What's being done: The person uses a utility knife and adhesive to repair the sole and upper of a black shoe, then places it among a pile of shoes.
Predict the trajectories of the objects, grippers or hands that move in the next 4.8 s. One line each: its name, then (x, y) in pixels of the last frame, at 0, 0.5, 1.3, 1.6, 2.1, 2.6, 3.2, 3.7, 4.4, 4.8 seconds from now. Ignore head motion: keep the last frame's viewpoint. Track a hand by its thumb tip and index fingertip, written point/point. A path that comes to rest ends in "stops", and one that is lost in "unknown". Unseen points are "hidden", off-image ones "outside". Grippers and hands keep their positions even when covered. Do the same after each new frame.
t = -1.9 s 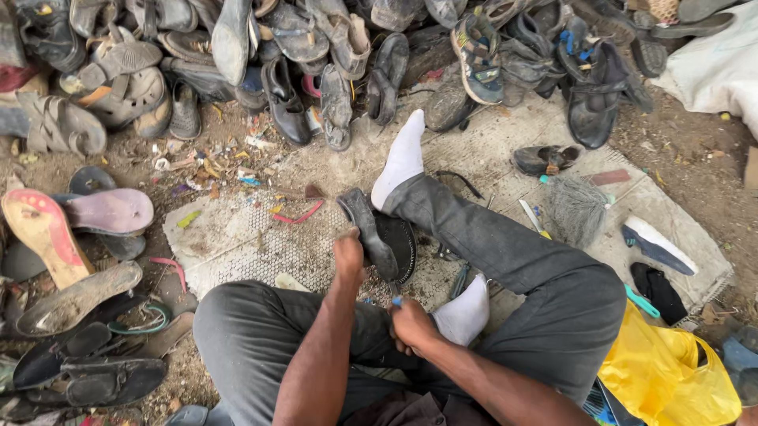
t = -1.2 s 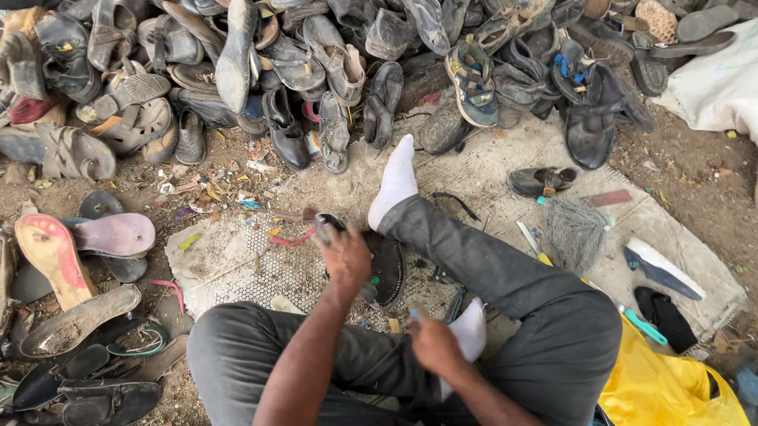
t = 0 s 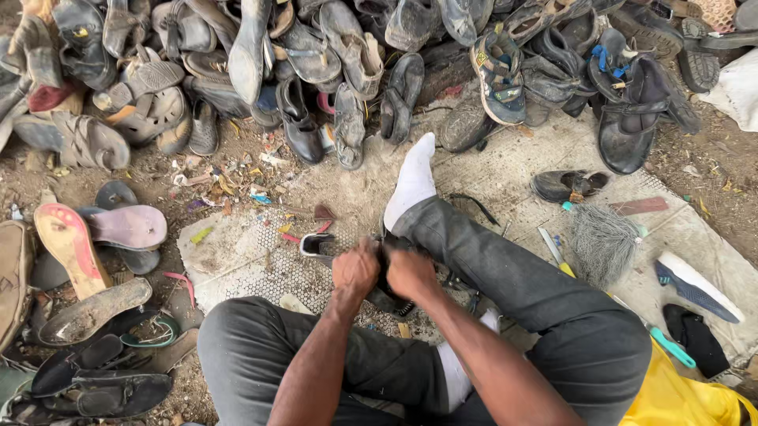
blue-handled utility knife: (384, 244) (380, 279) (439, 283) (426, 282) (441, 269) (568, 197) (612, 152) (427, 257) (410, 274) (401, 279)
black shoe upper with white-lined heel: (341, 252) (325, 295) (285, 354) hidden hidden hidden hidden hidden hidden hidden
black shoe sole: (397, 293) (397, 293) (397, 293) (397, 293) (409, 286) (482, 210) hidden hidden hidden hidden
small dark shoe with brown strap: (570, 186) (570, 186) (570, 186) (570, 186) (570, 186) (570, 186) (562, 175) (382, 238) (349, 265) (370, 247)
left hand: (367, 244)/(365, 249) (357, 270)/(346, 280) (244, 342)/(250, 347) (174, 361)/(176, 364) (242, 340)/(225, 331) (327, 271)/(320, 259) (340, 262)/(333, 256) (374, 243)/(370, 230) (360, 297)/(355, 294) (378, 266)/(365, 256)
right hand: (399, 269)/(393, 250) (406, 308)/(393, 287) (452, 310)/(455, 287) (405, 294)/(412, 299) (420, 287)/(430, 285) (533, 230)/(545, 228) (584, 173)/(591, 187) (402, 256)/(403, 252) (413, 291)/(408, 307) (408, 299)/(409, 313)

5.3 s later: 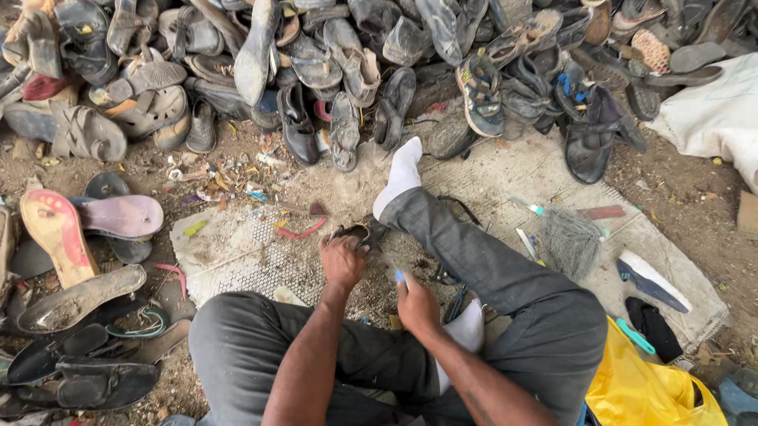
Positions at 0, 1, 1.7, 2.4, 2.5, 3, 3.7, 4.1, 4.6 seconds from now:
blue-handled utility knife: (397, 272) (381, 272) (367, 272) (383, 298) (380, 291) (385, 298) (397, 280) (386, 284) (390, 283)
small dark shoe with brown strap: (359, 235) (359, 237) (356, 238) (374, 249) (374, 244) (383, 251) (400, 245) (404, 252) (402, 256)
left hand: (361, 251)/(360, 247) (362, 247)/(356, 245) (359, 251)/(355, 247) (383, 255)/(378, 265) (382, 254)/(377, 264) (372, 283)/(383, 269) (413, 263)/(411, 260) (411, 237)/(409, 235) (377, 257)/(385, 247)
right hand: (399, 285)/(402, 273) (385, 278)/(384, 275) (369, 277)/(369, 281) (384, 306)/(383, 305) (382, 300)/(382, 300) (383, 308)/(385, 309) (393, 290)/(394, 293) (369, 296)/(385, 295) (389, 292)/(392, 289)

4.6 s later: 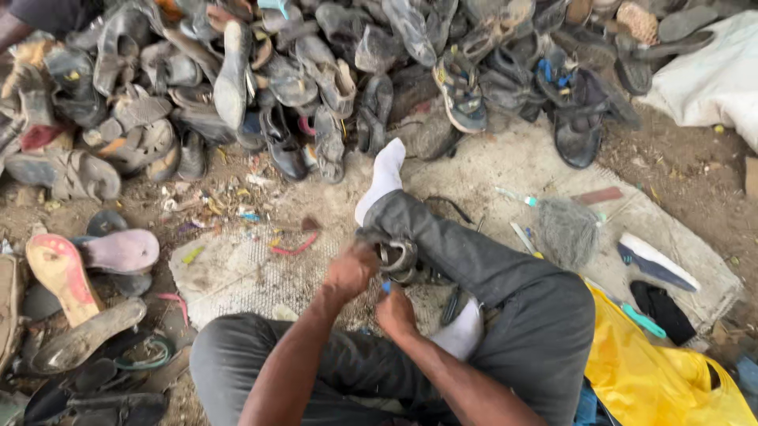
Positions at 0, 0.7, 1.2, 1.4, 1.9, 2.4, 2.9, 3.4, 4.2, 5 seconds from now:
blue-handled utility knife: (385, 282) (383, 277) (378, 268) (376, 269) (371, 271) (370, 288) (373, 287) (386, 287) (389, 284) (386, 307)
small dark shoe with brown strap: (391, 254) (369, 249) (355, 248) (352, 249) (349, 247) (348, 252) (352, 253) (360, 250) (363, 247) (368, 256)
left hand: (366, 258)/(374, 247) (371, 250)/(369, 248) (367, 252)/(359, 253) (368, 251)/(364, 254) (364, 250)/(361, 251) (342, 259)/(333, 254) (351, 280)/(354, 260) (377, 278)/(364, 271) (374, 266)/(371, 273) (368, 259)/(370, 251)
right hand: (384, 291)/(387, 288) (383, 289)/(387, 286) (386, 285)/(380, 278) (376, 278)/(376, 273) (376, 286)/(374, 282) (378, 305)/(378, 298) (381, 300)/(384, 302) (389, 294)/(391, 297) (391, 285)/(392, 288) (389, 318)/(389, 312)

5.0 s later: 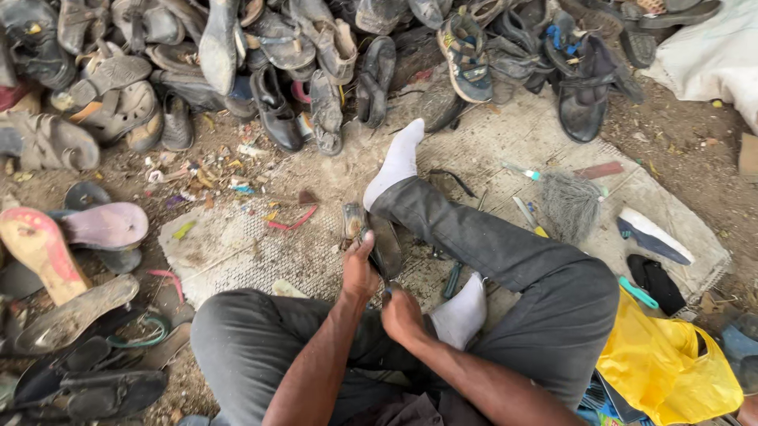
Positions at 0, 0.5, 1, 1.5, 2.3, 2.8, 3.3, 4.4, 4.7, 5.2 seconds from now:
blue-handled utility knife: (386, 288) (364, 235) (385, 274) (415, 304) (376, 263) (405, 250) (403, 267) (455, 107) (397, 187) (393, 242)
small dark shoe with brown strap: (370, 237) (343, 241) (328, 256) (323, 282) (331, 236) hidden hidden hidden hidden hidden
small brownish shoe sole: (386, 246) (373, 251) (377, 244) (377, 244) (377, 244) (377, 244) (376, 279) hidden hidden hidden
dusty black lace-up shoe: (441, 106) (441, 106) (441, 106) (441, 106) (441, 106) (441, 106) (441, 106) (432, 106) (360, 146) (351, 251)
teal and yellow strapped sandal: (467, 59) (467, 59) (467, 59) (467, 59) (467, 59) (467, 59) (467, 59) (467, 59) (430, 74) (422, 100)
left hand: (370, 239)/(371, 232) (363, 256)/(349, 262) (355, 266)/(350, 270) (347, 291)/(341, 292) (356, 258)/(348, 262) (224, 320)/(220, 314) (243, 272)/(231, 260) (328, 244)/(317, 237) (303, 231)/(302, 230) (306, 254)/(295, 269)
right hand: (389, 299)/(389, 292) (382, 247)/(372, 233) (403, 286)/(390, 272) (431, 312)/(428, 315) (391, 277)/(387, 262) (390, 262)/(403, 275) (394, 290)/(403, 289) (428, 113)/(437, 124) (378, 195)/(395, 189) (397, 265)/(401, 250)

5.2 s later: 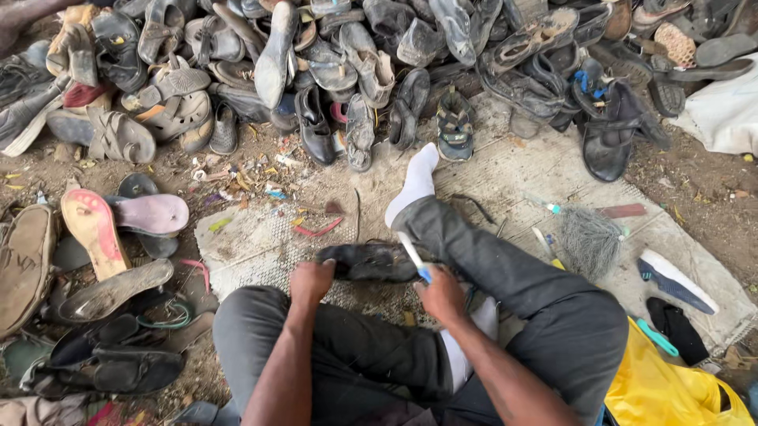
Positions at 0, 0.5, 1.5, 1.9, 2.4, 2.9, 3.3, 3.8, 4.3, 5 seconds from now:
blue-handled utility knife: (415, 257) (431, 273) (382, 248) (390, 263) (397, 277) (413, 291) (416, 305) (425, 321) (410, 289) (398, 320)
dusty black lace-up shoe: (373, 262) (387, 258) (388, 238) (385, 238) (389, 240) (400, 247) (406, 252) (407, 255) (406, 248) (401, 258)
left hand: (331, 259)/(318, 272) (357, 277)/(359, 271) (381, 260)/(379, 254) (383, 262)/(379, 260) (382, 262)/(377, 257) (405, 269)/(405, 268) (408, 270)/(408, 267) (404, 294)/(399, 290) (412, 282)/(406, 278) (414, 266)/(408, 273)
right hand: (417, 280)/(422, 265) (433, 298)/(431, 300) (397, 268)/(397, 260) (402, 289)/(405, 273) (406, 294)/(408, 290) (412, 298)/(413, 306) (417, 319)/(419, 319) (426, 336)/(431, 333) (406, 294)/(408, 294) (395, 333)/(397, 327)

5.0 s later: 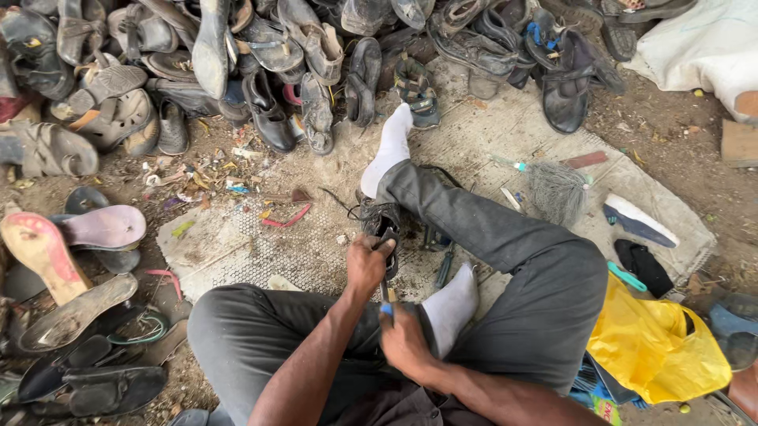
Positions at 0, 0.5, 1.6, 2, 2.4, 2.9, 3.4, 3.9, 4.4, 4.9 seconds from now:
blue-handled utility knife: (385, 298) (368, 284) (409, 255) (406, 255) (403, 252) (425, 250) (427, 247) (407, 252) (389, 235) (375, 246)
dusty black lace-up shoe: (380, 237) (381, 237) (379, 240) (372, 243) (377, 235) (380, 231) (339, 209) (330, 206) stops
dark flat insole: hidden hidden hidden (329, 244) outside (29, 185) stops
left hand: (394, 242)/(389, 250) (376, 238)/(378, 240) (378, 239)/(374, 249) (271, 264)/(285, 244) (229, 301)/(216, 312) (374, 279)/(377, 275) (376, 248)/(381, 236) (380, 213)/(378, 213) (378, 210)/(374, 215) (364, 206)/(364, 208)
right hand: (383, 312)/(385, 305) (362, 298)/(360, 302) (393, 274)/(410, 278) (390, 277)/(404, 279) (390, 271)/(401, 276) (416, 271)/(419, 267) (420, 270)/(421, 265) (415, 268)/(410, 263) (393, 247)/(391, 242) (376, 257)/(380, 247)

